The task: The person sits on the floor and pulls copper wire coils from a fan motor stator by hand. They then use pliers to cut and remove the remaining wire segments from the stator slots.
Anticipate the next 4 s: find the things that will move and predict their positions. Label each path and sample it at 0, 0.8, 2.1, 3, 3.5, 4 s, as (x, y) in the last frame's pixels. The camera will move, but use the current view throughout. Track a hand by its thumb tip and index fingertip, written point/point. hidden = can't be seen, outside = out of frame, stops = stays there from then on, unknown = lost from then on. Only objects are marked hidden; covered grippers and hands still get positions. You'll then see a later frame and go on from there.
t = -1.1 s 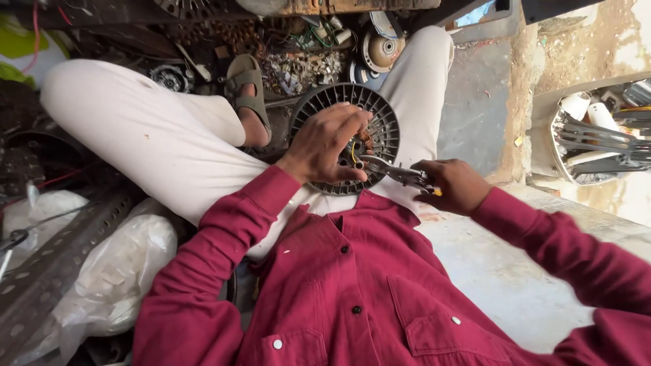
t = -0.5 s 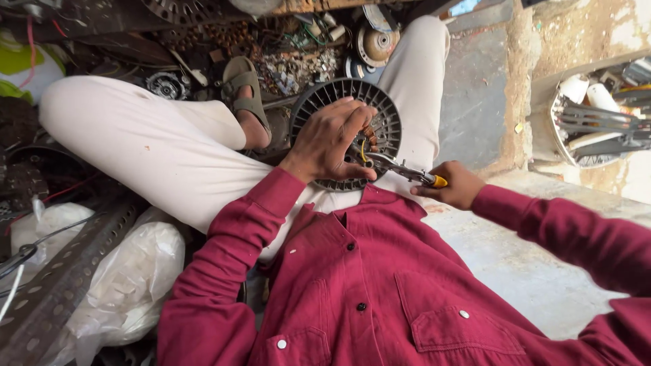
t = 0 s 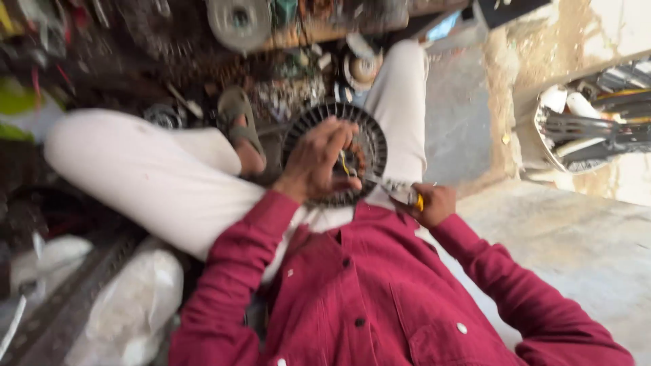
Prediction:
left hand: (359, 184)/(350, 122) (357, 174)/(345, 111) (355, 166)/(342, 117) (364, 186)/(344, 120) (355, 177)/(344, 121) (355, 174)/(338, 120)
right hand: (394, 199)/(408, 191) (420, 214)/(436, 210) (416, 208)/(403, 187) (391, 202)/(405, 204) (396, 204)/(417, 204) (397, 198)/(404, 190)

